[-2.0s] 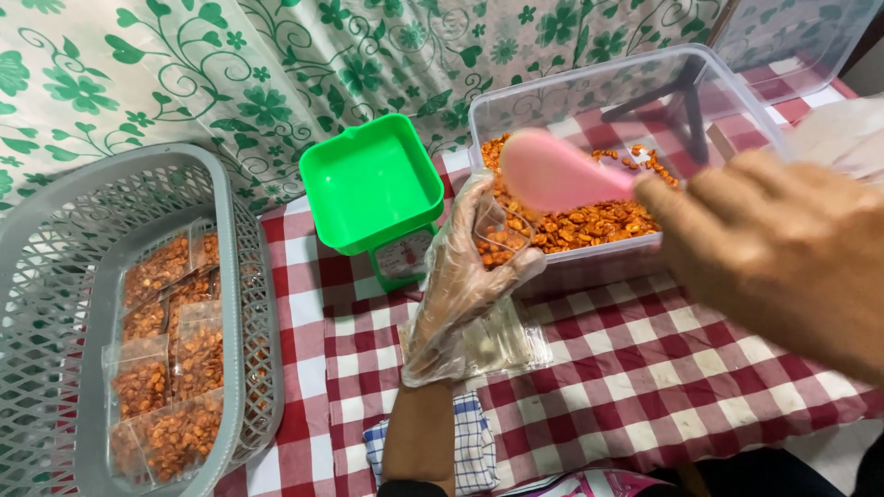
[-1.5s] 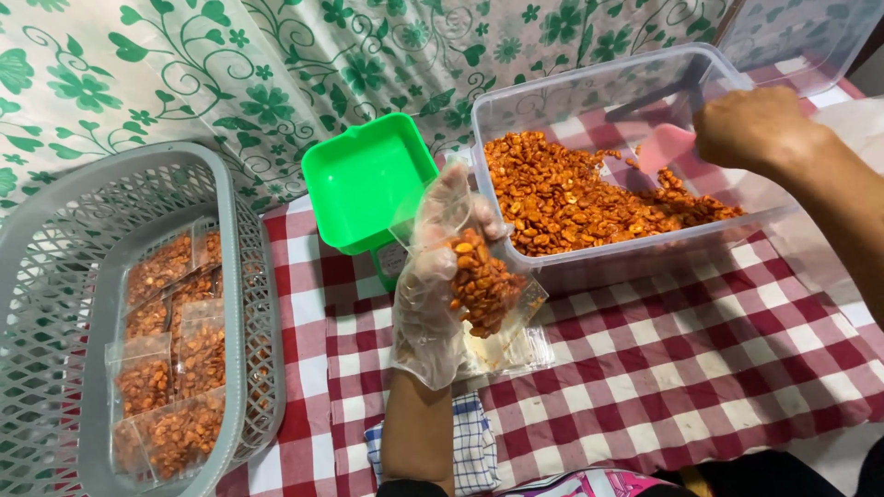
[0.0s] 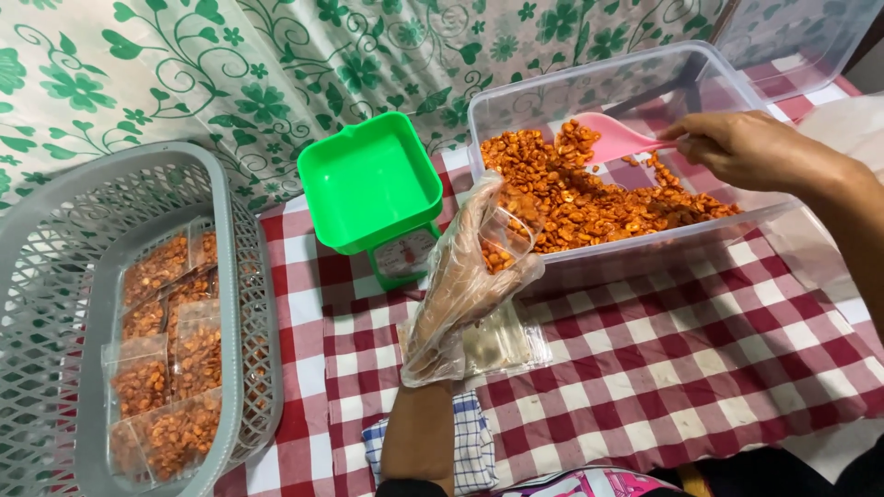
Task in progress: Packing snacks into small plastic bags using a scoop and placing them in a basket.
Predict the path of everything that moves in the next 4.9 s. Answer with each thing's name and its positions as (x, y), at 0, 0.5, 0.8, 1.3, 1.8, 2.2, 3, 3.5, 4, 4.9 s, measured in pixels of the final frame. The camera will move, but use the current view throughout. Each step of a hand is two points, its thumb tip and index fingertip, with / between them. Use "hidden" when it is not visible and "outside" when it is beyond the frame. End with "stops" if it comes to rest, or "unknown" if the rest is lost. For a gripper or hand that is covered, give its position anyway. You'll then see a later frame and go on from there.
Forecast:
pink plastic scoop: (624, 139) (616, 144) (597, 174) (579, 194) (568, 174) (645, 110) (646, 180) (640, 189) stops
small clear bag of orange snacks: (503, 246) (503, 246) (505, 249) (517, 247) (493, 240) (477, 277) (462, 249) (483, 253) (496, 252) (359, 203)
left hand: (538, 257)/(501, 180) (539, 257)/(499, 182) (537, 259)/(495, 180) (544, 244)/(494, 178) (532, 255)/(485, 171) (444, 267)/(436, 165) (494, 270)/(448, 168) (525, 248)/(449, 181) (502, 314)/(471, 196) (376, 233)/(324, 199)
right hand: (685, 148)/(662, 140) (698, 150)/(666, 142) (710, 169)/(671, 156) (663, 196)/(634, 176) (661, 218)/(646, 169) (728, 100)/(722, 117) (659, 184)/(657, 182) (518, 322)/(504, 238) (557, 232)/(545, 226) (386, 188)/(374, 194)

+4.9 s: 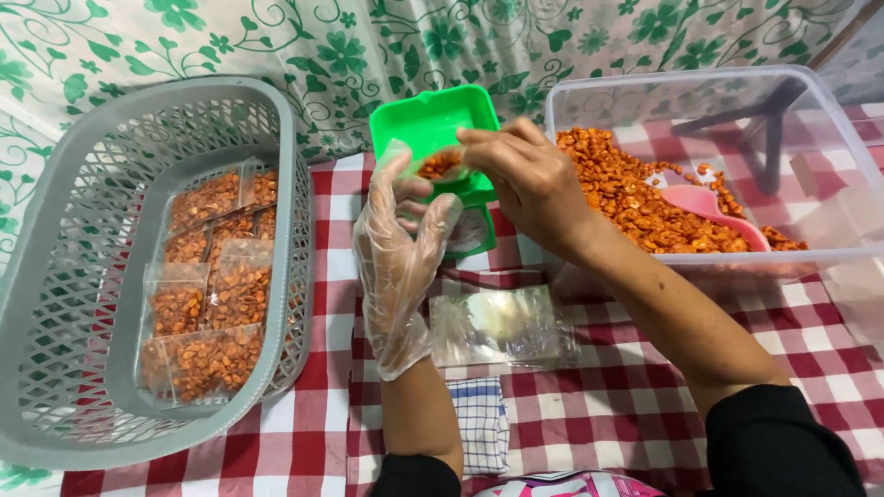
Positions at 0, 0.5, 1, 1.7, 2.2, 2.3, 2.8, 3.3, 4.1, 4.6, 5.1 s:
small clear bag of orange snacks: (443, 167) (447, 183) (448, 181) (478, 210) (532, 277) (534, 276) (559, 277) (559, 271) (554, 267) (557, 274) (557, 260)
left hand: (454, 201)/(407, 157) (433, 226)/(406, 178) (432, 224)/(410, 178) (450, 245)/(423, 216) (546, 252)/(545, 225) (546, 254)/(543, 230) (563, 252)/(566, 240) (544, 228)/(542, 228) (544, 225)/(538, 226) (553, 231)/(549, 232) (542, 215)/(541, 222)
right hand: (475, 156)/(461, 161) (541, 197)/(493, 199) (508, 204)/(480, 172) (529, 196)/(522, 184) (563, 227)/(553, 215) (567, 231)/(557, 223) (582, 226)/(575, 230) (586, 221)/(583, 236) (576, 234)/(573, 234) (579, 231)/(574, 237) (579, 228)/(577, 227)

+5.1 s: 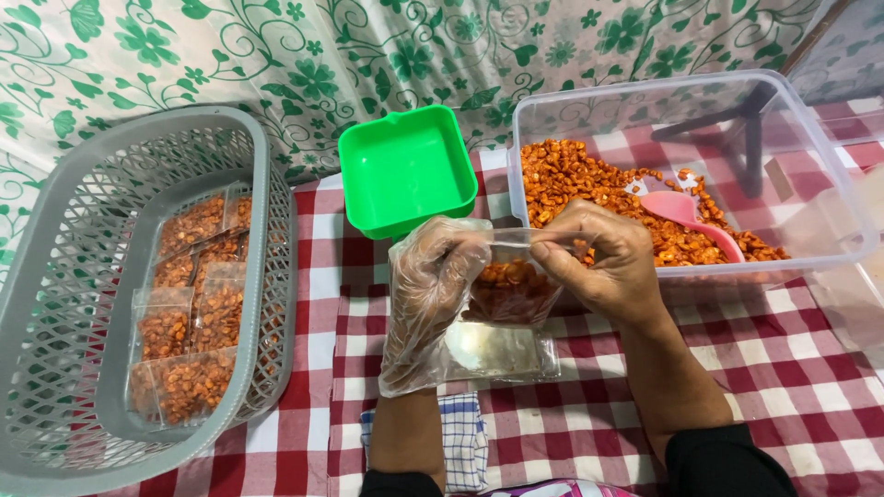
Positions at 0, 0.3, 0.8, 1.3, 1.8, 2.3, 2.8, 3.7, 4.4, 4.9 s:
small clear bag of orange snacks: (508, 279) (510, 273) (511, 281) (489, 253) (499, 264) (526, 221) (516, 223) (517, 245) (510, 242) (512, 253)
left hand: (485, 237)/(488, 242) (488, 245)/(484, 254) (527, 280)/(523, 240) (489, 251)/(439, 169) (438, 242)/(406, 159) (502, 262)/(475, 181) (538, 274)/(476, 178) (520, 260)/(500, 196) (517, 263)/(487, 211) (503, 244)/(486, 216)
right hand: (532, 245)/(530, 245) (537, 244)/(533, 247) (539, 245)/(536, 238) (572, 213)/(600, 163) (512, 266)/(497, 239) (536, 248)/(538, 239) (530, 230)/(520, 223) (542, 232)/(534, 204) (526, 252)/(526, 206) (525, 250)/(528, 212)

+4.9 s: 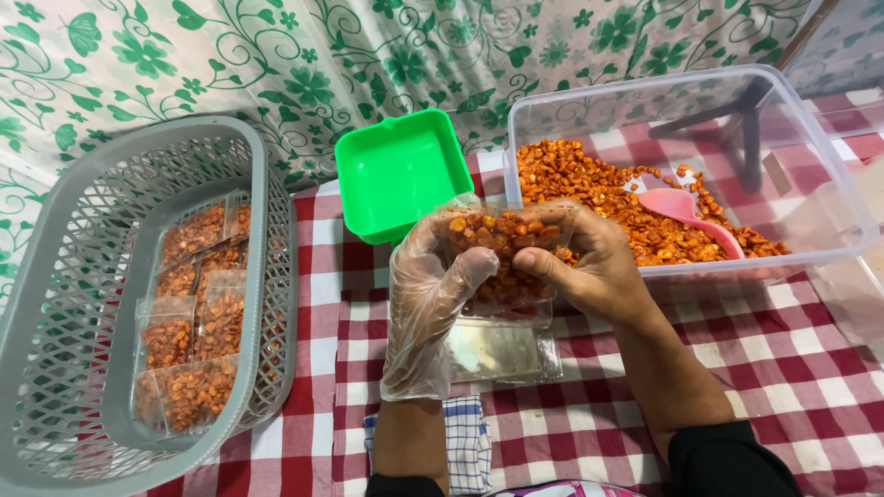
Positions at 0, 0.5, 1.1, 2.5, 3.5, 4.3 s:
small clear bag of orange snacks: (507, 257) (506, 256) (511, 245) (529, 255) (487, 208) (492, 213)
left hand: (496, 249)/(480, 221) (509, 258)/(494, 223) (510, 265)/(492, 225) (445, 245)/(474, 230) (505, 285)/(453, 188) (504, 270)/(467, 222)
right hand: (520, 253)/(523, 216) (521, 259)/(521, 224) (521, 269)/(522, 224) (601, 300)/(553, 254) (547, 239)/(564, 192) (553, 243)/(576, 202)

